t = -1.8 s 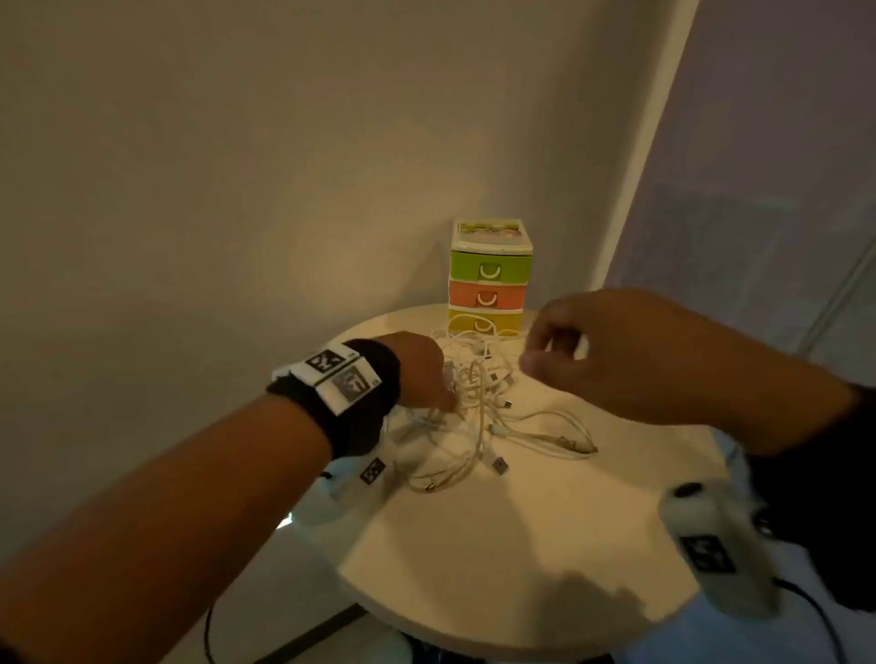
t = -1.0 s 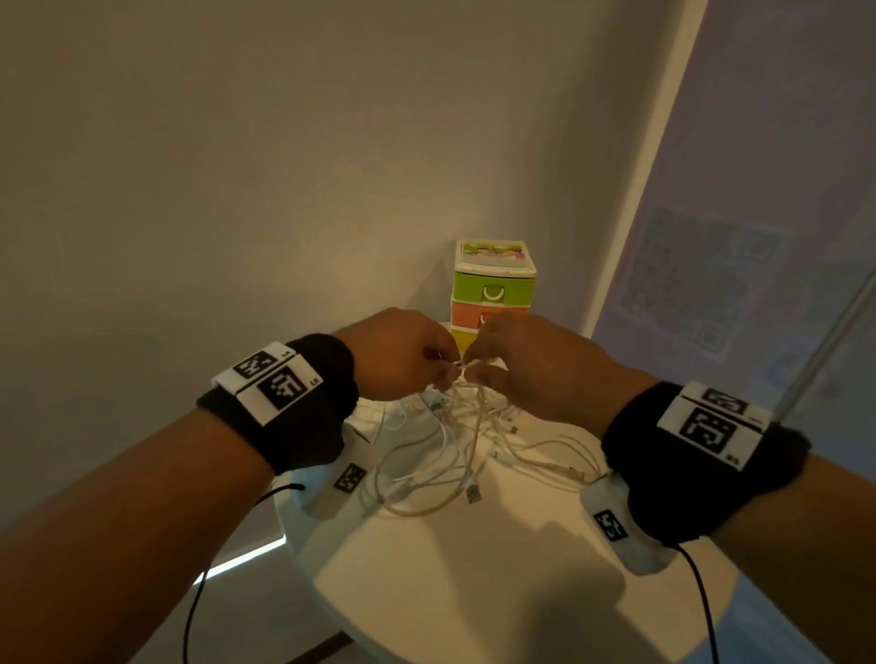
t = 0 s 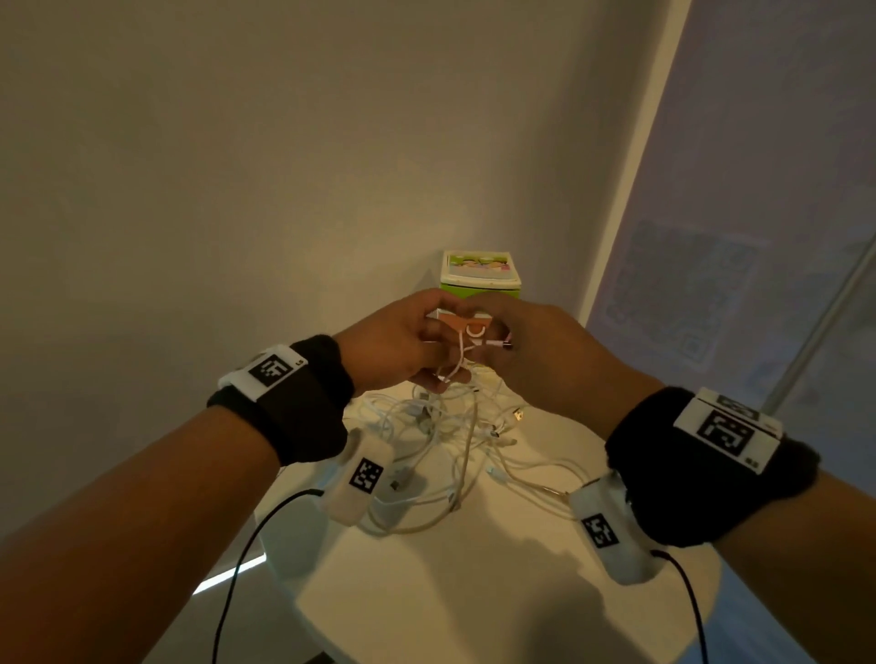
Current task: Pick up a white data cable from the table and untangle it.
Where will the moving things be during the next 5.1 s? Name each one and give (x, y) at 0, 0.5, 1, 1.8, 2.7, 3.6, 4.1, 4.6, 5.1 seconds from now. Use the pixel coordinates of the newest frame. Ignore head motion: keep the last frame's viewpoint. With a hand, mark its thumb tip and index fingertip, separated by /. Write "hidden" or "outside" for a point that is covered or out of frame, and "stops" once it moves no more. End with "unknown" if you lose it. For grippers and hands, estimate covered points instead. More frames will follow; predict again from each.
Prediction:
white data cable bunch: (465, 342) (461, 332) (457, 319) (500, 309) (515, 301) (526, 302) (512, 310) (550, 285) (492, 332)
tangled white cables: (452, 438) (454, 431) (450, 431) (461, 426) (471, 430) (440, 426) (440, 429) (436, 432) (444, 433)
left hand: (465, 357)/(474, 317) (437, 329)/(451, 332) (453, 315)/(461, 314) (447, 333)/(460, 343) (482, 332)/(489, 351) (471, 307)/(478, 328) (496, 314)/(508, 334) (484, 349)/(489, 365) (489, 327)/(515, 333)
right hand: (471, 342)/(454, 307) (475, 334)/(487, 338) (477, 334)/(474, 321) (553, 295)/(562, 306) (578, 207)/(558, 243) (578, 308)/(581, 284) (492, 305)/(480, 309) (619, 211)/(603, 223) (498, 335)/(480, 279)

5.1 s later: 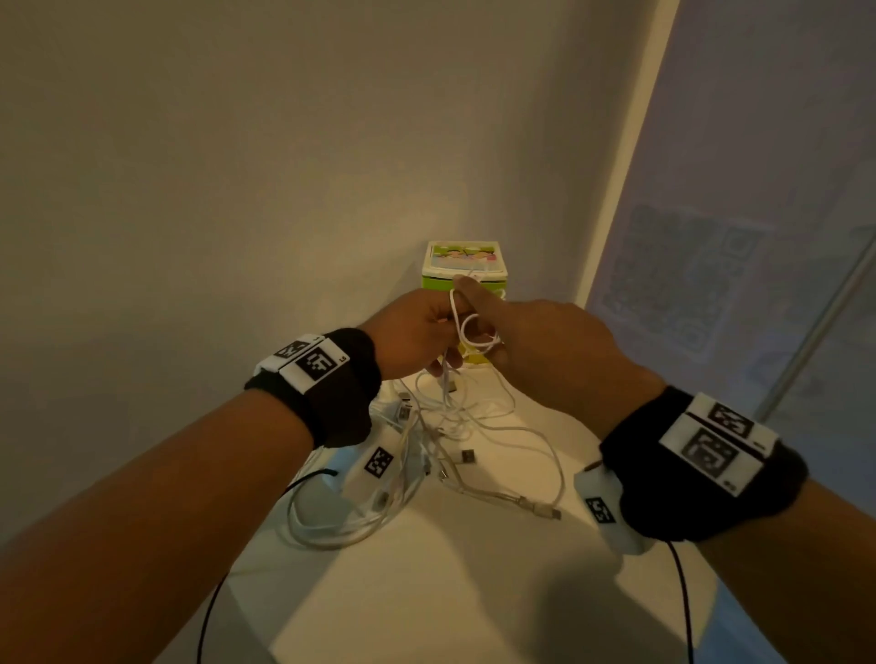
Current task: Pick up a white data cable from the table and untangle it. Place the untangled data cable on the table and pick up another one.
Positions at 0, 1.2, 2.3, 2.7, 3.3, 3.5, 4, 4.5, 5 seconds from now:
white data cable bunch: (472, 329) (451, 324) (484, 288) (479, 287) (508, 404) (495, 395) (494, 341) (443, 309) (472, 278)
tangled white cables: (422, 438) (405, 440) (405, 439) (407, 432) (404, 437) (400, 443) (396, 435) (401, 427) (405, 435)
left hand: (469, 323)/(496, 330) (439, 302)/(434, 287) (404, 249)/(431, 271) (445, 293)/(461, 296) (385, 429)/(379, 427) (375, 471)/(405, 456) (397, 395)/(400, 392) (420, 318)/(425, 330) (448, 338)/(462, 331)
right hand: (478, 332)/(459, 272) (457, 320)/(461, 317) (523, 317)/(532, 287) (529, 332)/(529, 323) (514, 353)/(484, 326) (477, 356)/(475, 359) (462, 319)/(479, 355) (434, 310)/(415, 316) (504, 219)/(486, 235)

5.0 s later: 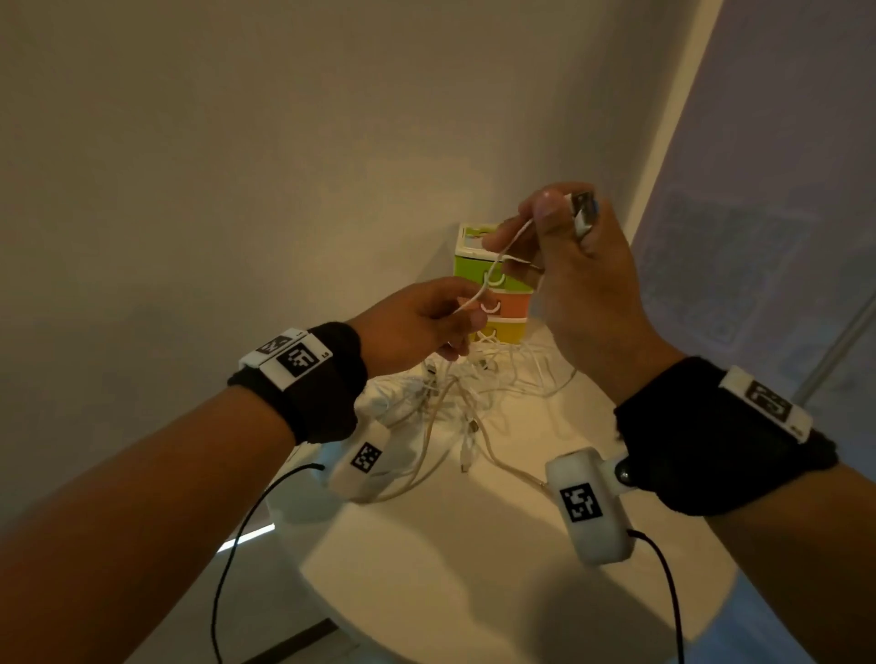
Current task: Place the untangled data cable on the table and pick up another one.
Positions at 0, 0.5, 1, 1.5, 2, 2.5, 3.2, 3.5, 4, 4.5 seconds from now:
white data cable bunch: (512, 253) (529, 273) (545, 313) (533, 275) (543, 255) (542, 300) (551, 293) (532, 330) (598, 249) (538, 309)
tangled white cables: (438, 404) (448, 410) (440, 415) (432, 395) (433, 388) (419, 394) (431, 383) (431, 389) (423, 406) (424, 402)
left hand: (483, 313)/(497, 307) (562, 348)/(557, 351) (532, 337)/(532, 353) (505, 284)/(498, 307) (487, 264)/(490, 281) (462, 303)/(462, 313) (524, 265)/(533, 295) (530, 302)/(521, 300) (466, 386)/(465, 337) (503, 315)/(503, 332)
right hand: (549, 194)/(530, 210) (539, 176)/(510, 206) (538, 202)/(541, 239) (559, 288)/(542, 299) (568, 282)/(576, 253) (565, 277)/(564, 235) (505, 278)/(514, 310) (508, 329)/(506, 317) (567, 202)/(570, 261) (520, 305)/(527, 300)

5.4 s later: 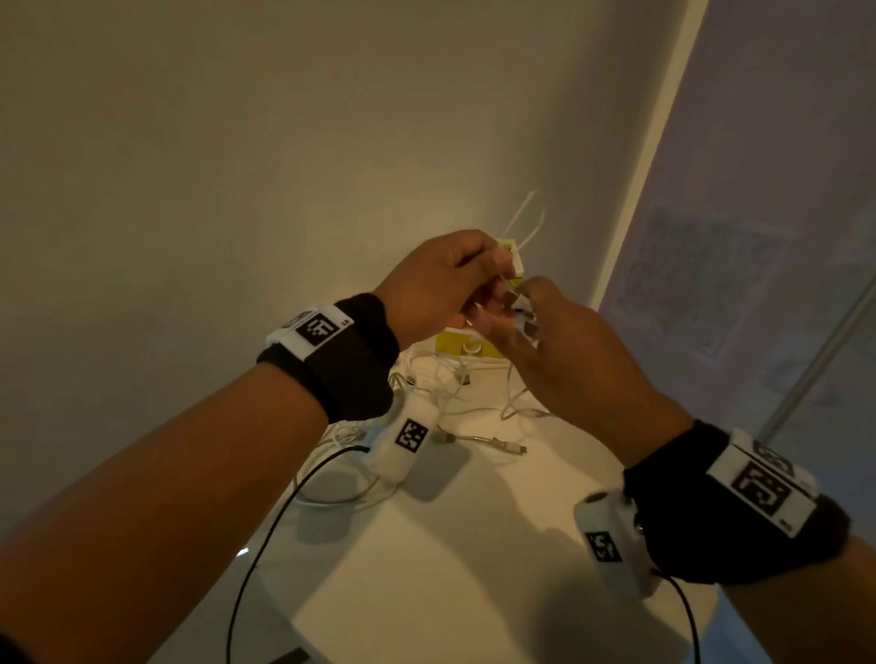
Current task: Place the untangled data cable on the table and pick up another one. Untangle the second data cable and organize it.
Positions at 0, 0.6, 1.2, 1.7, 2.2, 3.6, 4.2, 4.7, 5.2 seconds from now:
white data cable bunch: (520, 281) (572, 269) (559, 397) (536, 397) (520, 394) (496, 300) (642, 292) (577, 278) (648, 259)
tangled white cables: (418, 397) (381, 423) (381, 423) (381, 423) (382, 438) (415, 431) (418, 441) (424, 443) (416, 450)
left hand: (503, 251)/(508, 276) (446, 349)/(440, 350) (397, 364)/(406, 366) (394, 431)/(424, 432) (361, 460)/(362, 449) (475, 266)/(484, 277) (482, 328)/(477, 348) (505, 297)/(497, 322) (508, 343)/(513, 367)
right hand: (480, 317)/(502, 295) (599, 267)/(602, 274) (542, 362)/(556, 347) (503, 319)/(506, 322) (475, 337)/(497, 330) (472, 242)/(460, 286) (777, 99)/(740, 138) (551, 246)/(580, 258) (688, 161)/(711, 183)

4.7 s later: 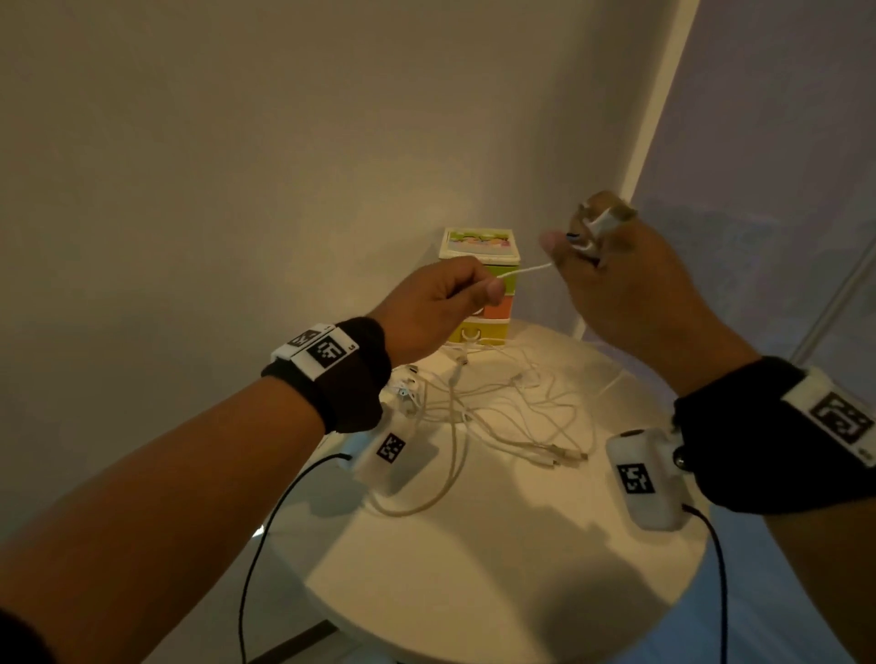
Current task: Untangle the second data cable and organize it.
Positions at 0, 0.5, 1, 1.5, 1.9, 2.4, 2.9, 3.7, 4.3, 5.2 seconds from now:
white data cable bunch: (568, 260) (634, 241) (564, 362) (536, 368) (541, 370) (542, 367) (513, 381) (531, 351) (526, 310) (607, 314)
tangled white cables: (424, 418) (417, 426) (388, 413) (388, 413) (391, 406) (387, 403) (384, 405) (384, 410) (396, 418) (392, 399)
left hand: (501, 280)/(493, 304) (504, 324)/(509, 347) (393, 317)/(408, 325) (408, 352)/(403, 351) (401, 370)/(416, 361) (431, 319)/(433, 318) (420, 306)/(438, 304) (461, 252)/(467, 249) (517, 251)/(488, 227) (406, 327)/(399, 348)
right hand: (543, 230)/(570, 241) (668, 147)/(690, 168) (523, 295)/(556, 310) (486, 302)/(497, 337) (491, 303)/(507, 346) (526, 291)/(533, 337) (467, 316)/(458, 317) (478, 270)/(487, 291) (513, 228)/(512, 254) (632, 165)/(627, 191)

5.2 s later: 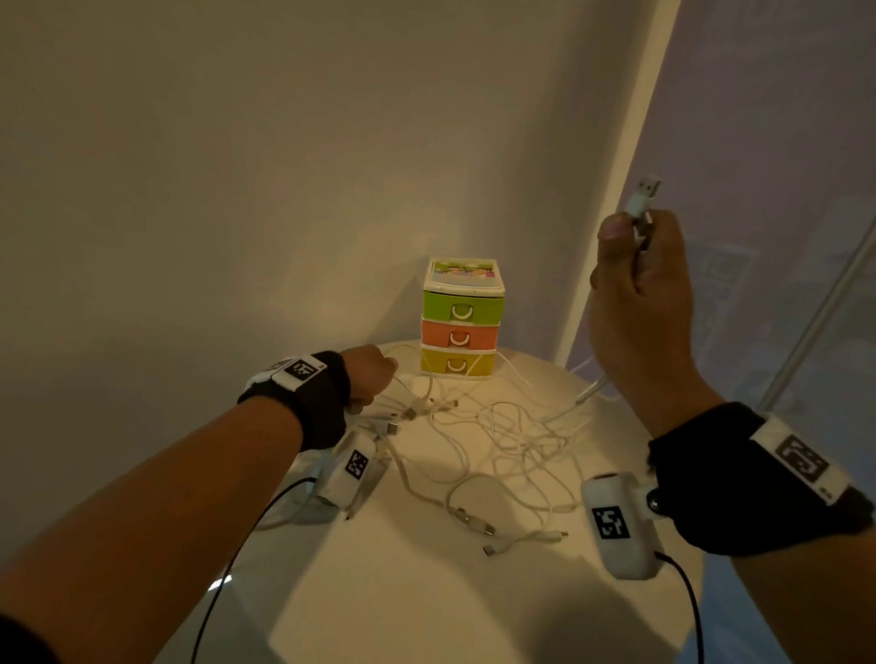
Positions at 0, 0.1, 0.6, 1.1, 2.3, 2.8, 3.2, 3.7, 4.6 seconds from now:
white data cable bunch: (595, 356) (587, 356) (537, 388) (545, 386) (513, 345) (592, 315) (544, 336) (539, 308) (532, 331)
tangled white cables: (376, 438) (380, 438) (370, 439) (368, 442) (381, 448) (365, 439) (365, 439) (365, 439) (348, 435)
left hand: (391, 360)/(384, 382) (402, 367)/(394, 388) (411, 348)/(415, 365) (432, 257)/(428, 288) (486, 315)/(480, 331) (439, 340)/(429, 366) (457, 348)/(473, 352) (420, 363)/(425, 348) (392, 408)/(390, 403)
right hand: (615, 208)/(611, 234) (577, 237)/(582, 249) (494, 325)/(509, 346) (506, 308)/(495, 336) (499, 289)/(487, 283) (672, 171)/(625, 204) (505, 270)/(525, 303) (519, 279)/(542, 304) (513, 297)/(534, 321)

